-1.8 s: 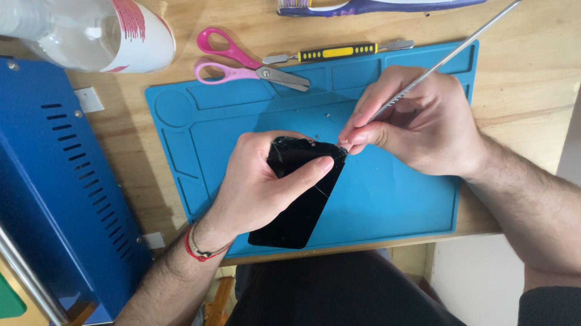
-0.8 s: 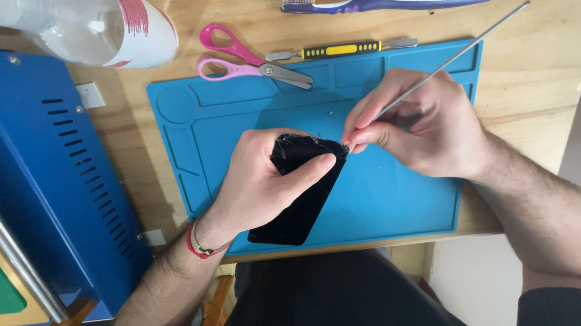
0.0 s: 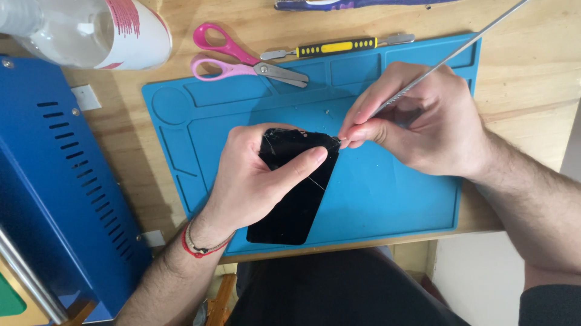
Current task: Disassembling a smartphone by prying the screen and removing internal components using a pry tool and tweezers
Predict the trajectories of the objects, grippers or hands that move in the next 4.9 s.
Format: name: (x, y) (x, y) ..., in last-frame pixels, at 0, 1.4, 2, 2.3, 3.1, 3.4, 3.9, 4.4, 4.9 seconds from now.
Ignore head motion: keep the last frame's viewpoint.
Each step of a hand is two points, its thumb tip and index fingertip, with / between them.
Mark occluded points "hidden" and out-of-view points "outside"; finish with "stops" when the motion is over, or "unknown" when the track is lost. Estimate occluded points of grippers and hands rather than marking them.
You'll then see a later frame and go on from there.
black smartphone with cracked screen: (291, 189) (292, 183) (295, 186) (297, 183) stops
long metal scalpel: (428, 72) (446, 93) (439, 84) (436, 83) (420, 70) (425, 75) (425, 68) (417, 69) (423, 68)
left hand: (326, 148)/(290, 175) (318, 149)/(320, 147) (319, 149)/(321, 145) (316, 140)/(316, 144) (316, 138)/(317, 140) (316, 138)/(315, 149) (316, 136)/(317, 141) (316, 135)/(311, 154) (314, 135)/(309, 147)
right hand: (352, 139)/(356, 120) (354, 142)/(371, 125) (355, 138)/(370, 118) (348, 129)/(364, 112) (345, 124)/(357, 113) (345, 122)/(359, 107) (346, 124)/(357, 112) (346, 125)/(357, 112) (348, 116)/(362, 98)

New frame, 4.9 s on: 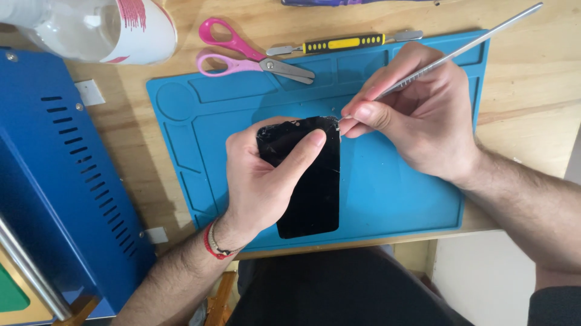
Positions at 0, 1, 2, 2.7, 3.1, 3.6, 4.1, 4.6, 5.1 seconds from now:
long metal scalpel: (431, 66) (437, 72) (433, 70) (430, 69) (435, 69) (439, 71) (436, 69) (422, 71) (414, 69)
left hand: (320, 133)/(314, 145) (319, 130)/(312, 151) (321, 132)/(307, 157) (321, 131)/(311, 152) (321, 130)/(310, 155) (322, 131)/(311, 154) (322, 133)/(317, 146) (324, 135)/(316, 153) (327, 137)/(305, 167)
right hand: (354, 114)/(369, 96) (351, 113)/(364, 100) (352, 113)/(365, 100) (351, 118)/(364, 104) (350, 115)/(363, 102) (349, 117)/(365, 104) (349, 119)/(366, 105) (352, 129)/(365, 110) (356, 126)/(366, 108)

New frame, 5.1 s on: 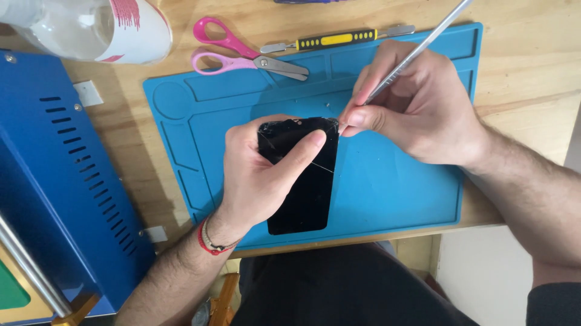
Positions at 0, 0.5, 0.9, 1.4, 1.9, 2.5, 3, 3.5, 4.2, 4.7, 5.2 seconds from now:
long metal scalpel: (406, 62) (408, 52) (402, 73) (397, 87) (412, 80) (425, 57) (420, 64) (431, 70) (432, 68) (426, 71) (435, 72)
left hand: (322, 131)/(301, 162) (317, 128)/(305, 153) (323, 139)/(317, 149) (321, 137)/(307, 159) (324, 140)/(310, 160) (321, 135)/(312, 151) (318, 131)/(314, 142) (319, 133)/(315, 148) (322, 134)/(313, 155) (317, 130)/(297, 159) (319, 132)/(308, 155)
right hand: (350, 120)/(359, 102) (366, 85)/(379, 73) (382, 98)/(362, 115) (354, 109)/(357, 113) (363, 116)/(369, 112) (386, 95)/(390, 83) (358, 110)/(372, 90) (348, 126)/(365, 100) (343, 129)/(357, 110) (341, 131)/(353, 114) (343, 125)/(354, 110)

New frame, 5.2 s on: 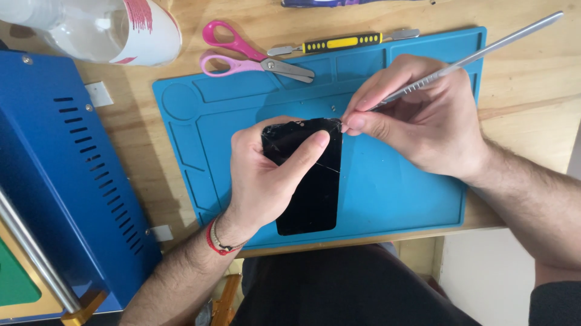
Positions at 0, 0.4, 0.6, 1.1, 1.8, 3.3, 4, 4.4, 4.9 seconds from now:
black smartphone with cracked screen: (304, 178) (305, 178) (300, 175) (305, 177) (304, 177) (308, 184) (309, 199) (312, 201) (311, 213)
long metal scalpel: (439, 74) (433, 73) (418, 75) (422, 55) (448, 71) (383, 109) (422, 78) (403, 98) (412, 121)
left hand: (324, 133)/(313, 155) (324, 133)/(303, 160) (317, 128)/(293, 156) (324, 132)/(305, 158) (323, 133)/(320, 144) (333, 142)/(322, 156) (340, 168)/(345, 175) (344, 164)/(351, 168) (339, 167)/(346, 174)
right hand: (348, 126)/(359, 111) (346, 134)/(357, 116) (342, 138)/(352, 122) (366, 93)/(385, 78) (394, 63)/(363, 70) (352, 138)/(354, 134) (381, 103)/(374, 110) (364, 142)/(357, 134) (360, 163)/(354, 147)

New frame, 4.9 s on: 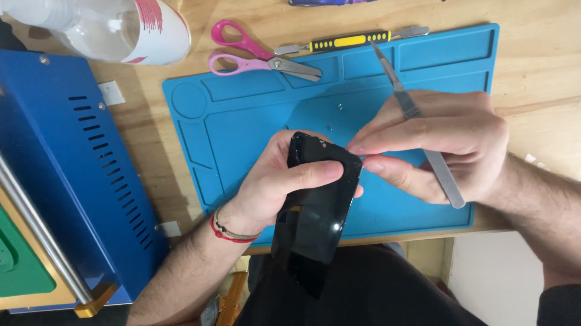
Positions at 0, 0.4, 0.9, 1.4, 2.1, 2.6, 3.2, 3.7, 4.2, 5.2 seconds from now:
black smartphone with cracked screen: (314, 213) (315, 207) (313, 206) (314, 204) (317, 202) (318, 193) (313, 190) stops
long metal scalpel: (416, 122) (418, 127) (415, 130) (418, 124) (425, 108) (412, 119) (402, 115) (396, 118) (459, 81) (446, 75)
left hand: (342, 168)/(349, 174) (339, 162)/(349, 166) (338, 161)/(349, 165) (342, 160)/(350, 168) (345, 162)/(353, 167) (349, 164)/(351, 163) (346, 160)/(344, 161) (350, 164)/(346, 168) (349, 162)/(335, 174) (347, 156)/(333, 175)
right hand: (363, 163)/(357, 148) (359, 162)/(360, 145) (358, 162)/(358, 147) (361, 152)/(361, 140) (404, 118)/(385, 150) (380, 137)/(369, 152) (363, 142)/(357, 143) (367, 146)/(362, 148) (410, 109)/(385, 96) (368, 148)/(376, 121)

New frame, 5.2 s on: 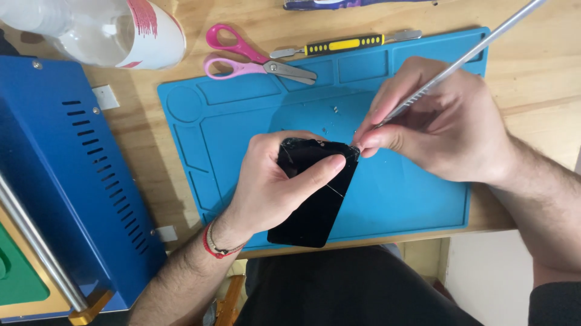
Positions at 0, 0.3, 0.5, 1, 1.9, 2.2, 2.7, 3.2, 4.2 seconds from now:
long metal scalpel: (440, 77) (444, 83) (443, 82) (438, 81) (412, 83) (383, 137) (401, 120) (388, 146) (402, 144)
left hand: (344, 157)/(330, 176) (342, 157)/(340, 166) (342, 156)/(337, 167) (343, 152)/(338, 160) (344, 152)/(328, 171) (348, 157)/(343, 163) (347, 161)/(333, 173) (342, 165)/(351, 168) (340, 167)/(348, 166)
right hand: (364, 149)/(372, 122) (367, 146)/(369, 129) (364, 146)/(367, 129) (361, 140)/(367, 124) (380, 100)/(363, 108) (355, 145)/(351, 150) (366, 136)/(353, 131) (364, 163)/(357, 154) (371, 158)/(358, 157)

